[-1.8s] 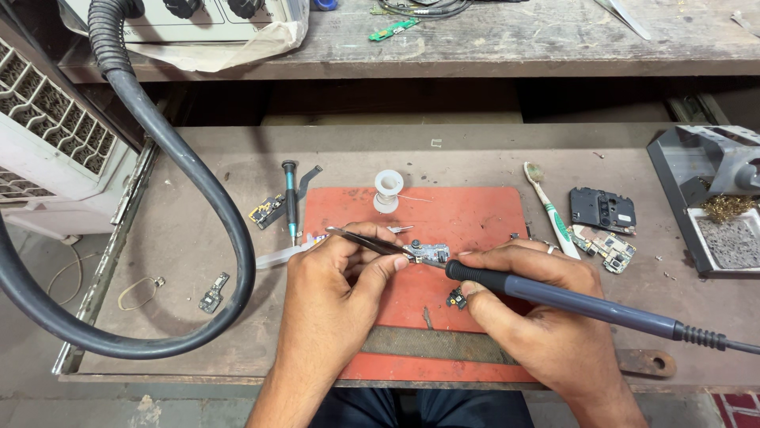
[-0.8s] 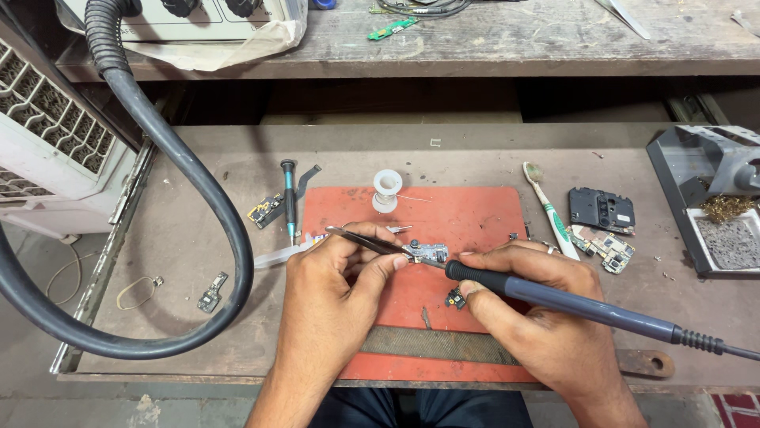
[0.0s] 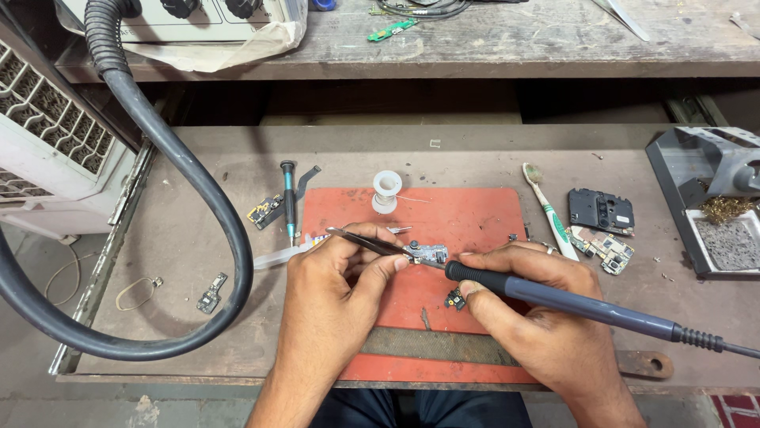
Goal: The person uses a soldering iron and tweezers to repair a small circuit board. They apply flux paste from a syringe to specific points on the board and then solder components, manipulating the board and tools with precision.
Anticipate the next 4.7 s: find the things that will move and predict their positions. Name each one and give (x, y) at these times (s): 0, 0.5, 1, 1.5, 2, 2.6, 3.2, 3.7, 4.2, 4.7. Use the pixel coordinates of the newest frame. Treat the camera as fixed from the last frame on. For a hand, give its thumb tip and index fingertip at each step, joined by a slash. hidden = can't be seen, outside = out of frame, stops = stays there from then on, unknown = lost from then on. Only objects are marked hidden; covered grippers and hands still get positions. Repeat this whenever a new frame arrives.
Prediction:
blue-grey soldering iron: (576, 304) (579, 303) (579, 303) (579, 303) (579, 303) (574, 315) (573, 316) (572, 320) stops
right hand: (470, 290)/(464, 259) (473, 288)/(467, 259) (473, 288)/(466, 259) (473, 288)/(466, 259) (474, 288)/(465, 258) (472, 297)/(467, 265) (480, 296)/(465, 262) (479, 298)/(473, 269) stops

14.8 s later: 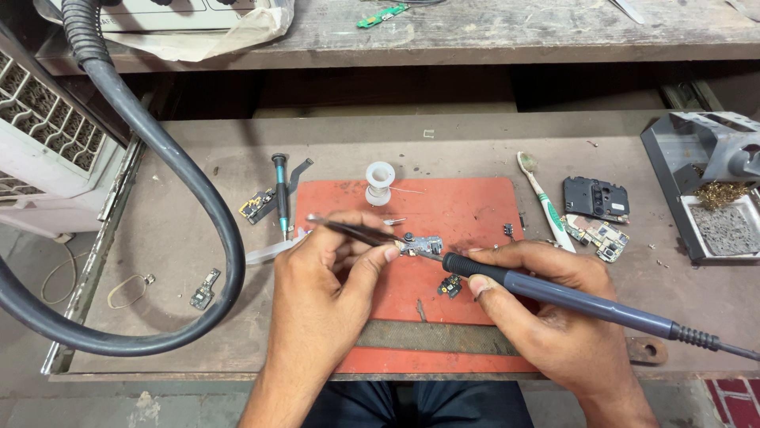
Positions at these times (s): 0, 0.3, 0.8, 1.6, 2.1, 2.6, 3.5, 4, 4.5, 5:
metal tweezers: (356, 232) (432, 182) (476, 208) (466, 211) stops
flux paste syringe: (289, 245) (289, 245) (289, 245) (346, 232) (304, 177) (313, 164) (359, 194) (394, 181) (313, 191) (297, 218)
left hand: (388, 244)/(380, 221) (426, 214)/(426, 167) (441, 211)/(440, 216) (321, 252)/(336, 222) (322, 228)/(349, 188) (361, 211)/(365, 184) (372, 238)/(398, 144) (379, 218)/(332, 115) (339, 217)/(193, 129) (325, 228)/(204, 168)

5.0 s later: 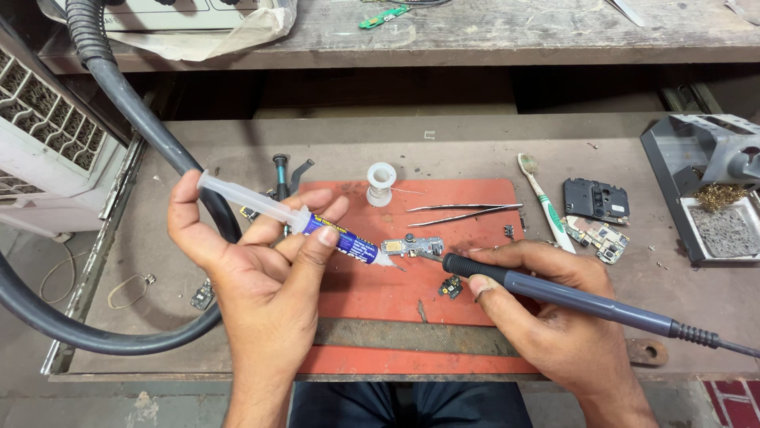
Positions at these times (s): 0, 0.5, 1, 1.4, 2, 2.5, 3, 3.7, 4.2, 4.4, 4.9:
flux paste syringe: (297, 220) (312, 222) (313, 222) (316, 222) (316, 222) (316, 222) (317, 223) (317, 221) (302, 191) (303, 181) (308, 212)
left hand: (325, 230)/(205, 170) (334, 229)/(227, 183) (332, 228)/(230, 187) (336, 227)/(236, 186) (332, 227)/(235, 186) (332, 226)/(234, 186) (331, 228)/(236, 188) (335, 227)/(232, 183) (318, 201)/(198, 125) (326, 192)/(206, 104) (323, 204)/(220, 188)

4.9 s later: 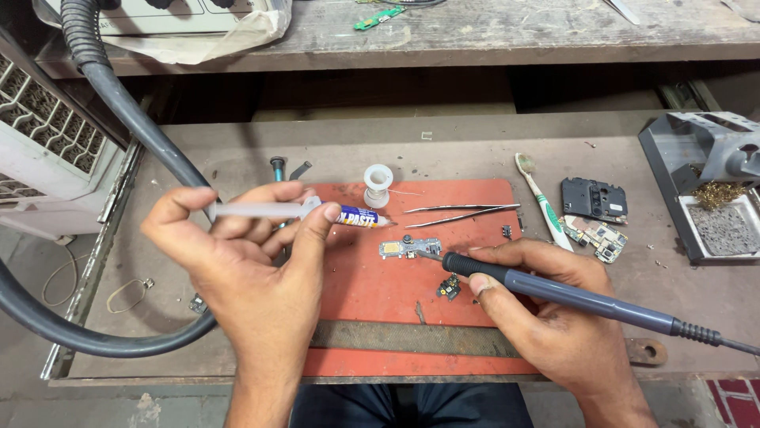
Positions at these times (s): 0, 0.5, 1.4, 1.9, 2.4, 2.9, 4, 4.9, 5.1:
blue-grey soldering iron: (572, 297) (570, 297) (573, 297) (573, 297) (572, 299) (572, 299) (576, 294) (586, 282) (607, 263)
flux paste syringe: (303, 212) (287, 224) (322, 247) (269, 278) stops
white solder wire spool: (378, 185) (378, 185) (378, 185) (350, 188) (376, 185) (385, 183) (395, 187) (408, 187) (407, 187)
left hand: (318, 203)/(215, 189) (302, 218)/(231, 218) (321, 260)/(303, 239) (358, 208)/(342, 182) (369, 173)/(365, 176) (395, 189)/(387, 163) (390, 190)/(398, 163) (401, 192)/(416, 162) (402, 190)/(415, 160)
right hand: (479, 283)/(471, 259) (476, 280)/(469, 259) (477, 278)/(472, 255) (477, 280)/(470, 256) (476, 282)/(470, 258) (476, 281)/(470, 257) (487, 278)/(475, 257) (493, 262)/(484, 248) (526, 236)/(513, 235)

